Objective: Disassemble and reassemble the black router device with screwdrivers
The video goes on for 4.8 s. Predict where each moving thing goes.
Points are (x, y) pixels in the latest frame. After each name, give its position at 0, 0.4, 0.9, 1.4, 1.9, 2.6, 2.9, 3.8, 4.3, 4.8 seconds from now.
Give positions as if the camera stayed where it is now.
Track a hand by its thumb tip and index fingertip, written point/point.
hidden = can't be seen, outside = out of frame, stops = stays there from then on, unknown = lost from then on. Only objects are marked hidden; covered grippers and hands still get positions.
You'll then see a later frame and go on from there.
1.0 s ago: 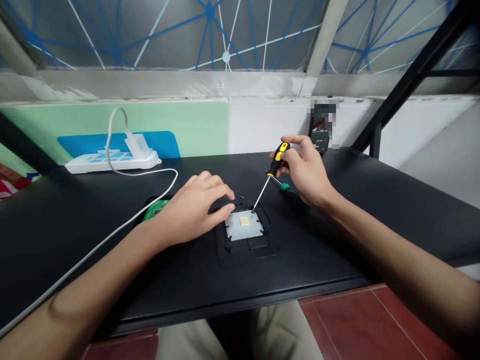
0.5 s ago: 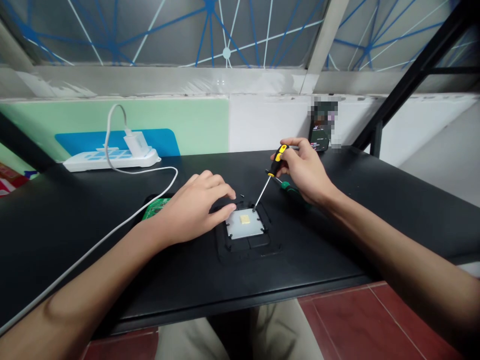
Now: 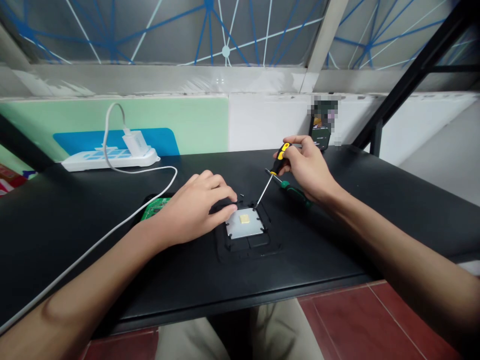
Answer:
left hand: (234, 207)/(234, 204) (250, 226)/(250, 215) (255, 231)/(255, 215) (254, 227)/(256, 215) (254, 229)/(256, 216) (246, 246)/(244, 203) (235, 275)/(241, 203) stops
right hand: (282, 152)/(284, 142) (281, 152)/(283, 142) (280, 152)/(282, 142) (280, 152)/(283, 142) (280, 151)/(284, 142) (280, 149)/(286, 123) (282, 157)/(281, 123) (272, 158)/(280, 121) (268, 160)/(278, 123) (291, 151)/(282, 111)

